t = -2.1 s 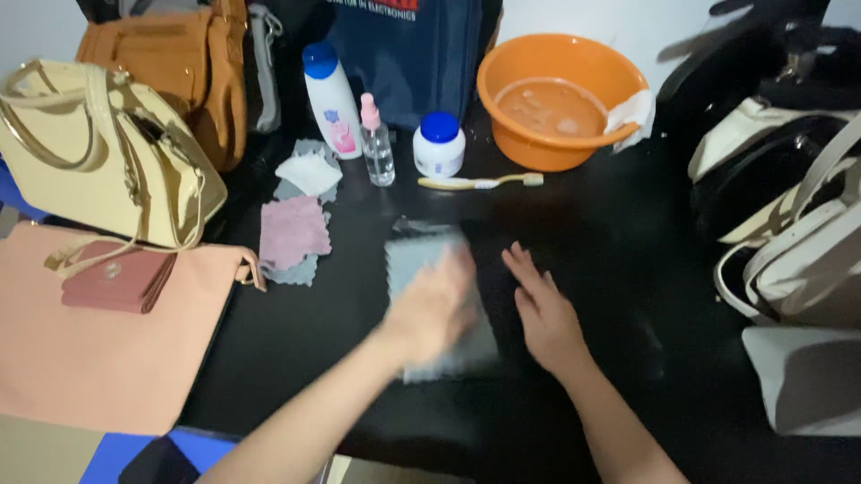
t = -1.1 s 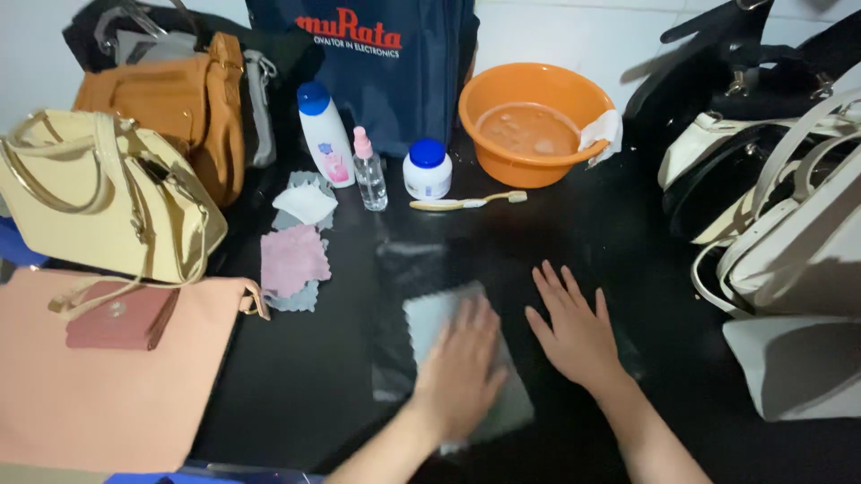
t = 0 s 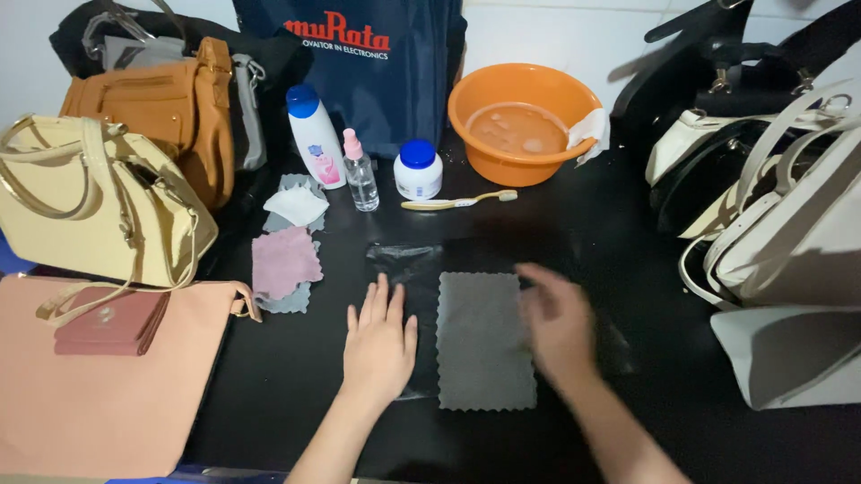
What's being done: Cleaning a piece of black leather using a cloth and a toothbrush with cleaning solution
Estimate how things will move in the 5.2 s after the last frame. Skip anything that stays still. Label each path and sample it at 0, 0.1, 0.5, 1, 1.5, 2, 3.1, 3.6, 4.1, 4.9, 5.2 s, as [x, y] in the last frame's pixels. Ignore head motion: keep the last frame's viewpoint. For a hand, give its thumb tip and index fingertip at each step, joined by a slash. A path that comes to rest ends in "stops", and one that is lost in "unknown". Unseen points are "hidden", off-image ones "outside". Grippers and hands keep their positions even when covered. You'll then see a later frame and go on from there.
grey-green cloth with scalloped edges: [486, 342] [485, 339] [550, 288] [503, 326] [576, 326] [570, 322] [537, 270] [517, 347] [468, 348] [434, 275] [408, 261]
left hand: [413, 314]/[404, 285] [417, 320]/[398, 283] [416, 322]/[400, 284] [416, 324]/[400, 284] [416, 323]/[400, 285] [417, 324]/[399, 284] [415, 322]/[398, 283] [415, 324]/[398, 284] [415, 323]/[404, 282] [422, 317]/[390, 262] [432, 319]/[393, 260]
right hand: [526, 296]/[525, 268] [455, 327]/[460, 280] [504, 279]/[532, 248] [483, 321]/[479, 280] [540, 324]/[539, 287] [534, 317]/[559, 276] [500, 266]/[520, 232] [494, 340]/[495, 300] [444, 350]/[436, 303] [409, 292]/[406, 247] [397, 298]/[378, 252]

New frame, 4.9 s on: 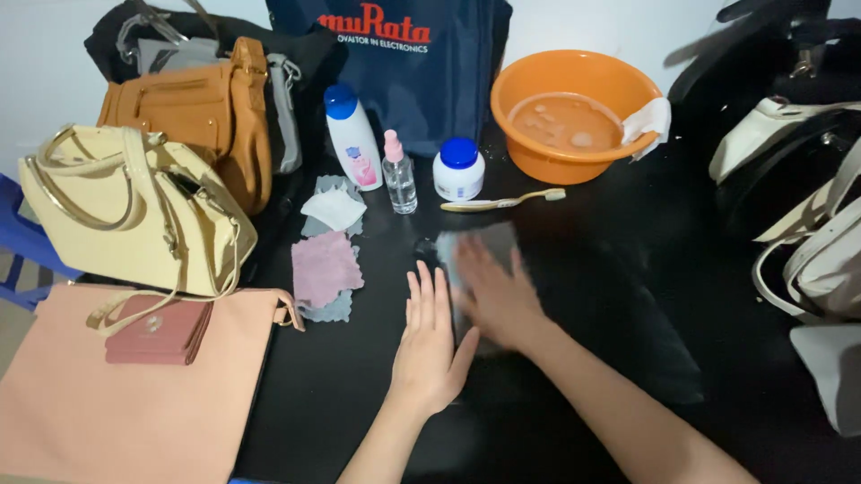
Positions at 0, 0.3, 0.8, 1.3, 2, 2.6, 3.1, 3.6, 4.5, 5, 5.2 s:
grey-green cloth with scalloped edges: [482, 282] [452, 267] [485, 308] [441, 290] [443, 303] [501, 353] [468, 306] [496, 360] [462, 335] [439, 300] [431, 368]
left hand: [474, 329]/[439, 272] [484, 332]/[442, 269] [478, 331]/[464, 287] [482, 281]/[456, 245] [500, 304]/[483, 265] [533, 340]/[529, 292] [519, 305]/[497, 263] [539, 385]/[549, 341] [506, 343]/[490, 299] [481, 305]/[463, 266] [480, 382]/[466, 329]
right hand: [455, 300]/[450, 252] [441, 305]/[421, 257] [544, 278]/[534, 248] [545, 285]/[540, 252] stops

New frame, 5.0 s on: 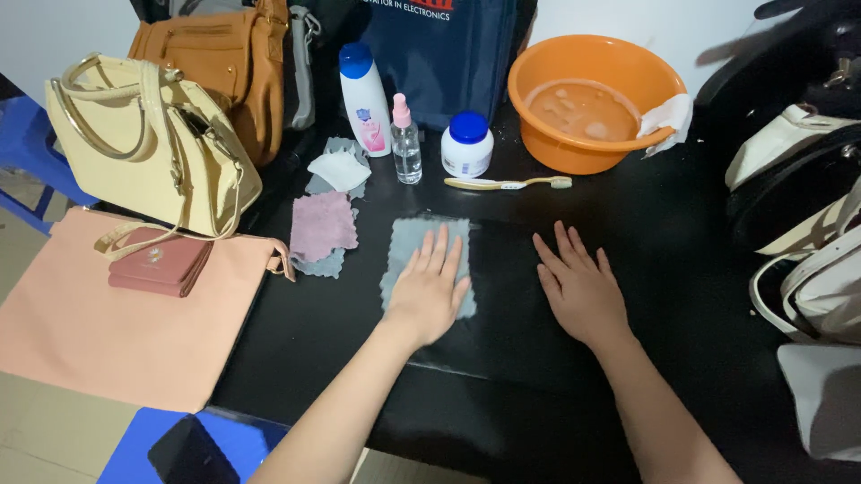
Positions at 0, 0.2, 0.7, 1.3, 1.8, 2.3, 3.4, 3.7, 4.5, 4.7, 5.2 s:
grey-green cloth with scalloped edges: [429, 269] [409, 331] [439, 282] [462, 301] [487, 334] [478, 324] [554, 315] [540, 326] [453, 280] [446, 253] [537, 310]
left hand: [469, 279]/[458, 240] [455, 350]/[449, 299] [484, 281]/[469, 241] [507, 302]/[495, 259] [526, 329]/[537, 288] [517, 332]/[521, 284] [428, 297]/[433, 262] [432, 299]/[434, 261] [429, 299]/[409, 260] [425, 309]/[410, 259] [423, 298]/[408, 258]
right hand: [542, 264]/[536, 235] [542, 267]/[538, 235] [542, 264]/[537, 235] [542, 265]/[536, 236] [541, 265]/[536, 235] [542, 265]/[537, 236] [523, 301]/[532, 265] [502, 323]/[510, 274] [437, 282]/[420, 249] [431, 259]/[417, 222] [514, 303]/[532, 260]

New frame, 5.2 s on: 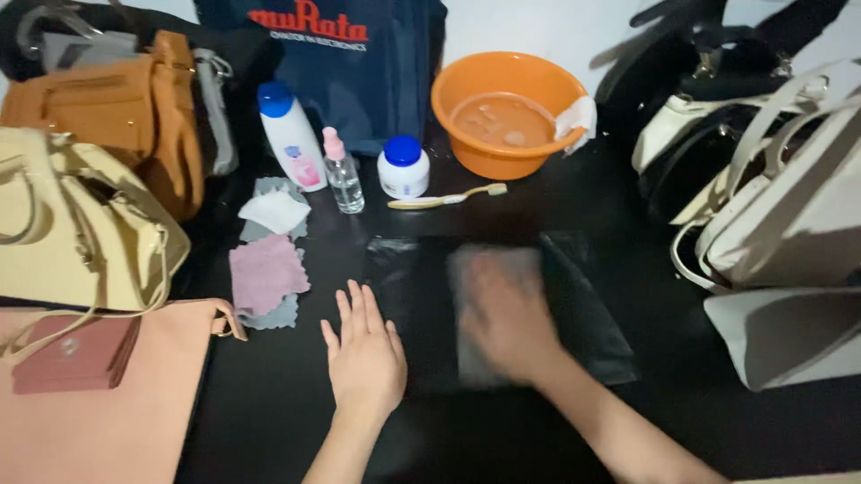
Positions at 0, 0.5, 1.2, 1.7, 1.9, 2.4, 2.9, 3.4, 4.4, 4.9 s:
grey-green cloth with scalloped edges: [500, 316] [511, 384] [505, 332] [467, 371] [545, 412] [538, 416] [292, 351] [279, 380] stops
black leather piece: [490, 309] [490, 309] [490, 309] [490, 309] [490, 309] [490, 309] [490, 309] [490, 309] [511, 323] [564, 247]
left hand: [387, 328]/[364, 290] [388, 326]/[365, 289] [391, 326]/[365, 289] [390, 326]/[363, 289] [394, 324]/[366, 285] [526, 409]/[535, 419] [283, 358]/[267, 338] [475, 352]/[471, 302] [501, 290]/[459, 235] [427, 318]/[426, 298]
right hand: [477, 313]/[485, 269] [493, 376]/[493, 320] [482, 328]/[491, 281] [447, 381]/[429, 332] [551, 405]/[518, 393] [607, 403]/[594, 337] [633, 417]/[594, 413] [589, 362]/[584, 321] [547, 297]/[537, 279] [699, 289]/[729, 251]

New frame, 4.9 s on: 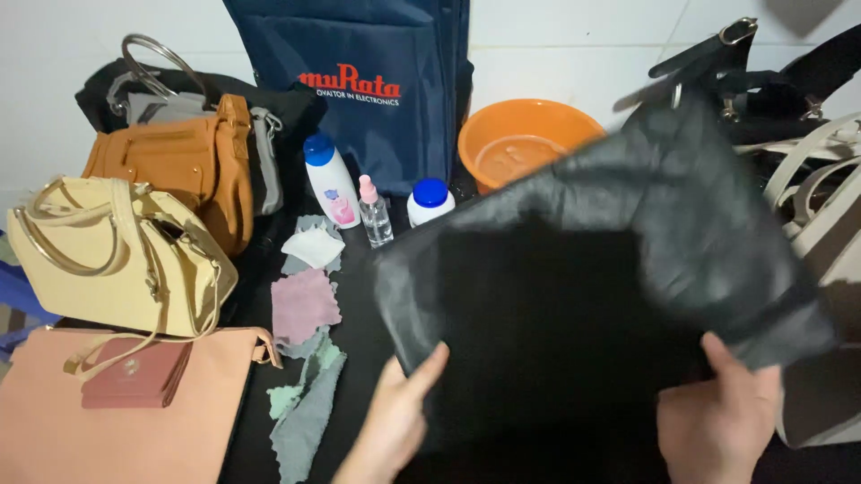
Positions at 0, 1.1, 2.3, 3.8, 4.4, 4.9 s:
grey-green cloth with scalloped edges: [307, 403] [348, 325] [314, 306] stops
black leather piece: [579, 289] [472, 323] stops
yellow and white toothbrush: [474, 237] [474, 237] [477, 241] [564, 116] [556, 133] [578, 143]
left hand: [444, 354]/[445, 333] [350, 337]/[353, 318] [381, 277]/[384, 274] [407, 281]/[413, 279] stops
right hand: [708, 340]/[740, 303] [511, 336]/[498, 313] [479, 245]/[471, 230] [564, 87]/[552, 112] [562, 128]/[544, 140] [582, 128]/[566, 135]

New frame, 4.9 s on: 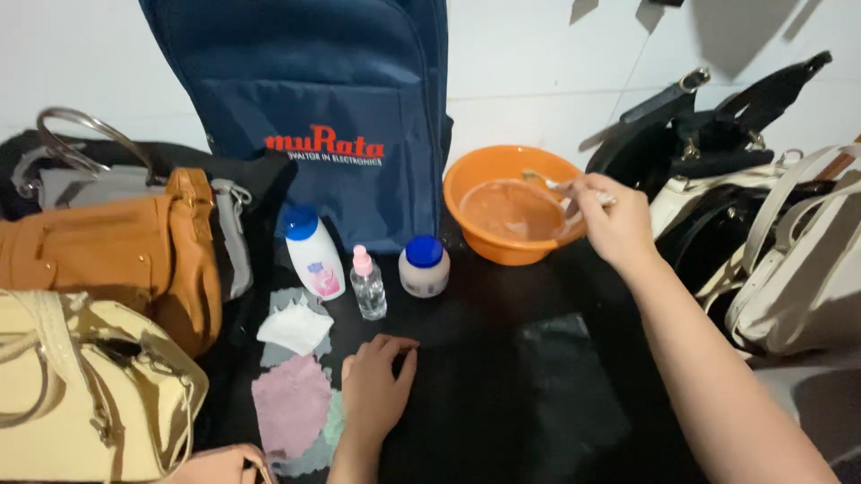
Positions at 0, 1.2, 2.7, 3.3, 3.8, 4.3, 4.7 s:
yellow and white toothbrush: [568, 188] [508, 413] [492, 379] [485, 387] [506, 427] stops
left hand: [413, 353]/[418, 347] [404, 353]/[403, 355] [405, 351]/[405, 350] [380, 339]/[398, 346] [406, 354]/[409, 349] stops
right hand: [584, 179]/[566, 186] [546, 459]/[537, 452] [526, 390]/[521, 388] [518, 391]/[511, 390] [550, 422]/[546, 423] [542, 423]/[536, 417] [531, 405]/[531, 408]

